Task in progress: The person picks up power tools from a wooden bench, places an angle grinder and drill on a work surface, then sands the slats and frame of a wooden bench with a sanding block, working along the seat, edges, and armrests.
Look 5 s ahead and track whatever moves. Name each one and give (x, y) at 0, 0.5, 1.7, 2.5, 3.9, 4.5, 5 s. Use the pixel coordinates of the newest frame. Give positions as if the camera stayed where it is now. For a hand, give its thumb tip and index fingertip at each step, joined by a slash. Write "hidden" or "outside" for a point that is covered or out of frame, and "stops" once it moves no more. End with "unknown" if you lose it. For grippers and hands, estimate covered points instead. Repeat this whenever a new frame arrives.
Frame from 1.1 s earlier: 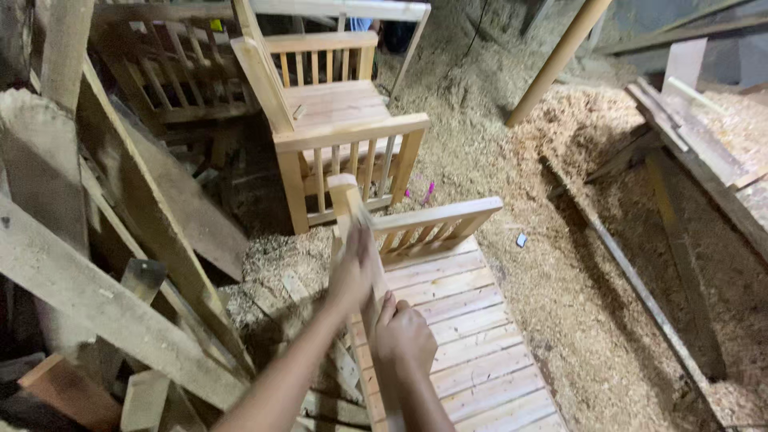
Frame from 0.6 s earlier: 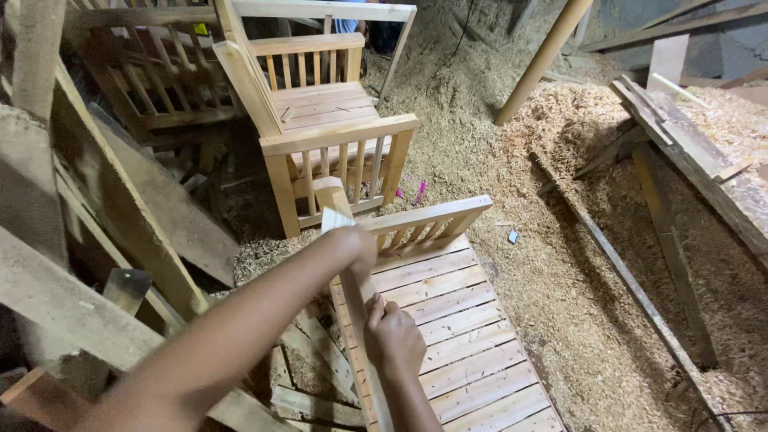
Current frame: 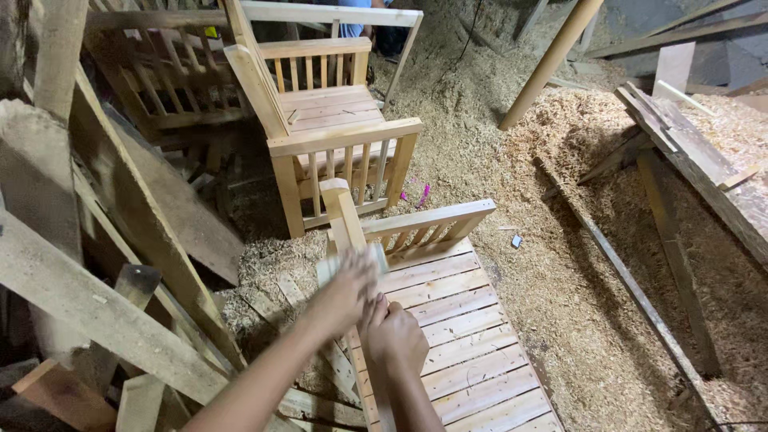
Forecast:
maroon sandpaper sheet with pale backing: (352, 264) (356, 280) (340, 215) (374, 326) outside (396, 379) (384, 345)
left hand: (373, 273)/(375, 249) (370, 282)/(358, 260) (349, 217)/(356, 224) (378, 322)/(383, 310) outside/(428, 429) (398, 391)/(424, 387) (398, 354)/(412, 352)
right hand: (382, 296)/(385, 317) (383, 297)/(386, 317) (387, 295)/(387, 314) (408, 291)/(399, 306) (487, 411)/(454, 405) (470, 426)/(448, 419) (485, 416)/(460, 418)

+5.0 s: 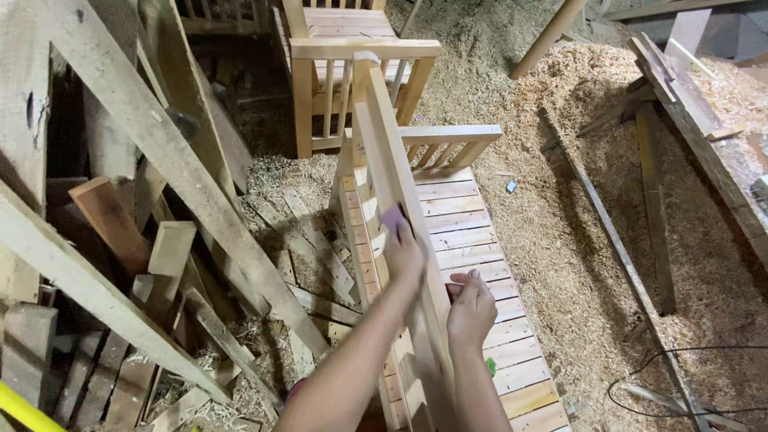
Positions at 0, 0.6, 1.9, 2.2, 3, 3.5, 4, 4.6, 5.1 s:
maroon sandpaper sheet with pale backing: (392, 221) (391, 199) (384, 244) (376, 169) (380, 197) (417, 311) outside outside (453, 338)
left hand: (405, 225)/(415, 231) (408, 210)/(409, 214) (399, 256)/(393, 248) (390, 183)/(384, 185) (399, 209)/(393, 209) (440, 336)/(430, 316) outside (430, 386)/(436, 377) (426, 341)/(438, 317)
right hand: (475, 273)/(452, 280) (465, 266)/(444, 275) (444, 263)/(435, 269) (423, 234)/(419, 240) (443, 240)/(429, 242) (548, 404)/(519, 385) outside outside (443, 405)/(450, 382)

